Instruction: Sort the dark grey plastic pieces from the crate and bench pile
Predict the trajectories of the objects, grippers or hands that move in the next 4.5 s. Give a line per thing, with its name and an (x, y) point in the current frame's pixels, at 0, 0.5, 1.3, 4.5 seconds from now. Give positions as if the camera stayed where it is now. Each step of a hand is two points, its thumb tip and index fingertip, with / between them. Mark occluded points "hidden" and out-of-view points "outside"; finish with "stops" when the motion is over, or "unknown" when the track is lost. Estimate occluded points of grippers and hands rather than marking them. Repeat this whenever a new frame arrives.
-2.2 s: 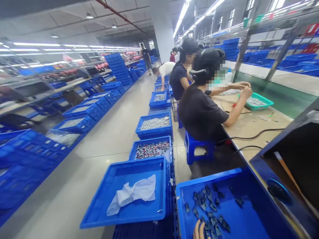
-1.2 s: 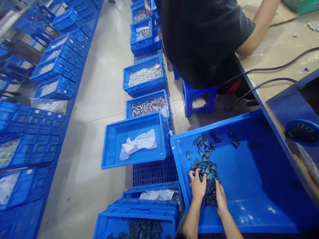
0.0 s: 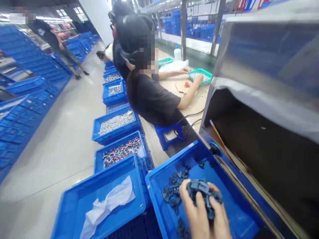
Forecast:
left hand: (191, 191)/(187, 180) (250, 160)/(239, 144) (173, 217)/(167, 218) outside

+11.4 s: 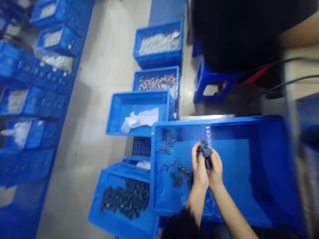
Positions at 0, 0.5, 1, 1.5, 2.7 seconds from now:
bunch of dark grey plastic pieces: (180, 174) (180, 174) (180, 174) (179, 161) (193, 177)
left hand: (200, 151)/(200, 144) outside unknown

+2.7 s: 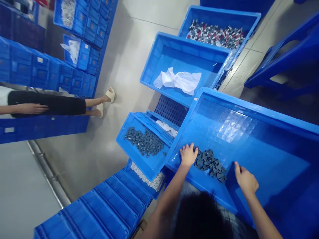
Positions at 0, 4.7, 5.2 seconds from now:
left hand: (195, 148)/(193, 146) outside outside

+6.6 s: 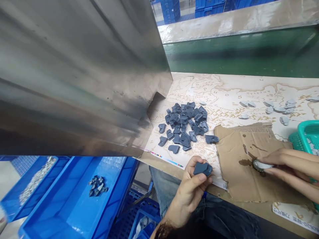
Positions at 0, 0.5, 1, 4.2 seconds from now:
dark grey plastic piece: (203, 169) (210, 176) (208, 177) (235, 63)
light grey plastic piece: hidden (234, 176) (233, 178) (242, 64)
left hand: (208, 176)/(201, 162) (220, 181)/(206, 171) (205, 175)/(210, 168) (214, 160)/(211, 151)

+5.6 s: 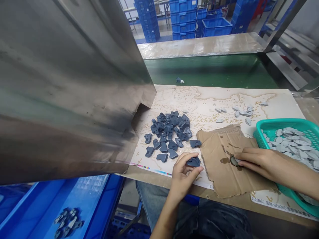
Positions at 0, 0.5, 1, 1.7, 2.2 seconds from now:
dark grey plastic piece: (193, 162) (191, 158) (195, 159) (198, 166) (199, 159)
light grey plastic piece: hidden (238, 158) (234, 162) (212, 171) (208, 162)
left hand: (203, 165)/(199, 155) (192, 160)/(190, 151) (197, 159)/(193, 152) (201, 165)/(200, 160) (202, 158)/(201, 154)

